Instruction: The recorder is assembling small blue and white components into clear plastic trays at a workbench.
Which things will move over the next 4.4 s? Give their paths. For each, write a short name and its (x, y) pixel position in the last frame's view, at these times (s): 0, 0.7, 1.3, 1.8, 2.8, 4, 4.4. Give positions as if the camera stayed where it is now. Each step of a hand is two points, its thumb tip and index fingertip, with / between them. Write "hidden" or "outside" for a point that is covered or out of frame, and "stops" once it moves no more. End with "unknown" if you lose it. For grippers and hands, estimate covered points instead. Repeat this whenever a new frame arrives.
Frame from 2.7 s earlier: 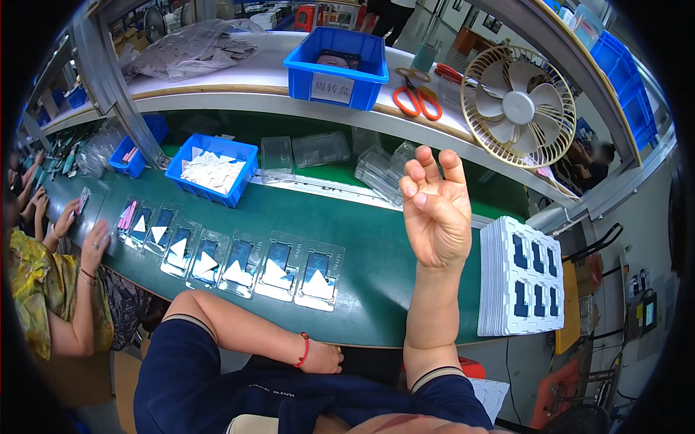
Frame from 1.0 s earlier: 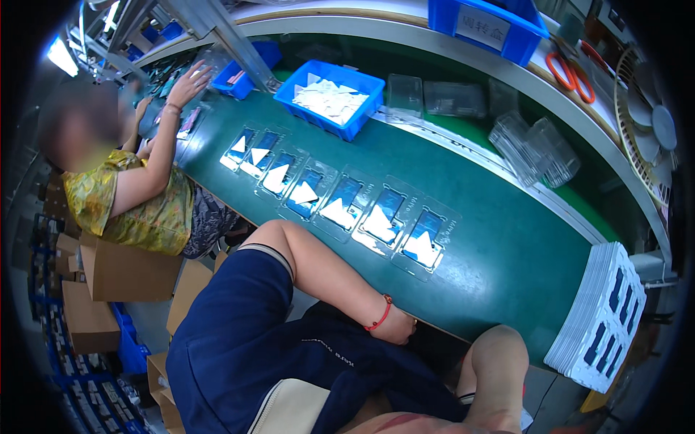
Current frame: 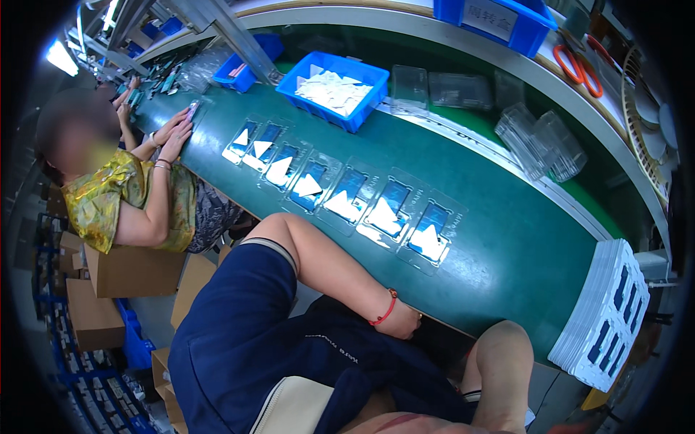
clear tray with blue part and white triangle: (347, 196) (347, 196) (347, 196) (322, 189) (236, 151) stops
clear tray with blue part and white triangle: (389, 210) (389, 210) (389, 210) (372, 192) (260, 151) stops
clear tray with blue part and white triangle: (430, 234) (430, 234) (430, 234) (421, 209) (294, 157) stops
empty clear plastic tray: hidden hidden hidden hidden hidden (482, 207) (501, 214)
empty clear plastic tray: hidden hidden hidden hidden hidden (562, 269) (549, 279)
left hand: (398, 331)/(404, 329) (400, 331)/(405, 328) (429, 352)/(442, 349) (433, 241)/(414, 180) (434, 162)/(421, 127) (473, 200)/(472, 203) (460, 171)/(463, 146)

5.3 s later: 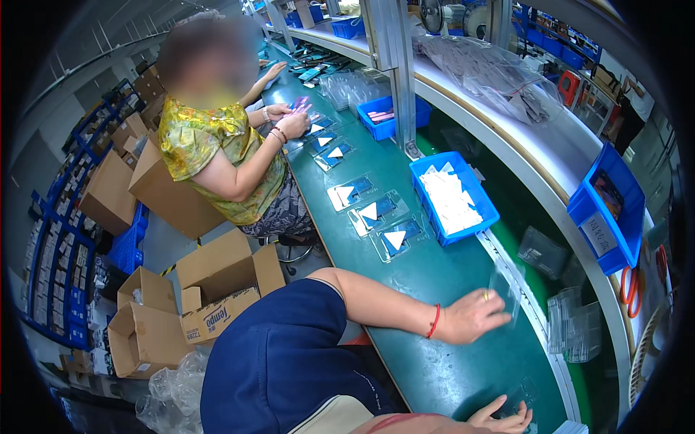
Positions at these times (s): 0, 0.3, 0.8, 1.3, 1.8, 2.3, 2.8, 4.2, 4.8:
empty clear plastic tray: (504, 291) (509, 370) (494, 374) (492, 382) (489, 383) (496, 386) (495, 375) (466, 329) (466, 328)
left hand: (488, 322)/(505, 316) (465, 397)/(476, 397) (490, 366)/(495, 356) (487, 373)/(486, 372) (474, 388)/(471, 389) (468, 392)/(466, 389) (472, 390)/(470, 390) (467, 298)/(476, 285) (474, 297)/(479, 287)
right hand: (509, 392)/(524, 404) (495, 391)/(519, 380) (491, 387)/(516, 378) (475, 386)/(517, 373) (468, 386)/(515, 374) (473, 391)/(473, 401) (478, 393)/(473, 400) unknown

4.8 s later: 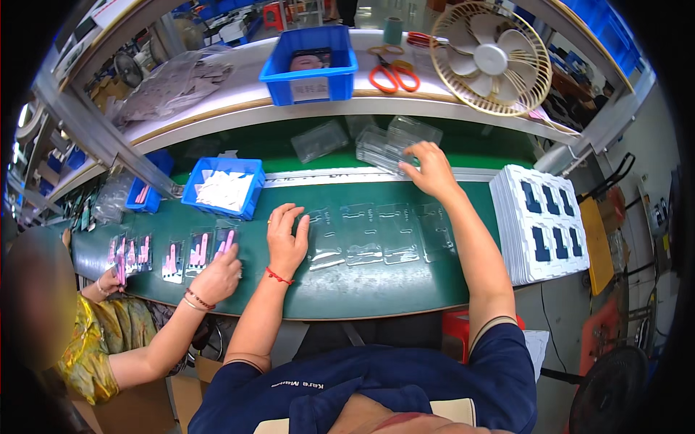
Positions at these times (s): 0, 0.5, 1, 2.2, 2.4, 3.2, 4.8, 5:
empty clear plastic tray: hidden (371, 147) (265, 222) (282, 245) (290, 243) (290, 236) stops
empty clear plastic tray: hidden hidden hidden (468, 225) (454, 230) (459, 240) stops
left hand: (305, 219)/(300, 211) (304, 218)/(296, 205) (258, 231)/(233, 216) (302, 263)/(286, 249) (297, 264)/(291, 249) (308, 256)/(295, 242) stops
right hand: (405, 164)/(411, 153) (384, 171)/(385, 165) (345, 204)/(350, 191) (490, 238)/(486, 238) (478, 238)/(473, 236) (578, 229)/(584, 234) (560, 233)/(567, 225) (540, 225)/(557, 233)

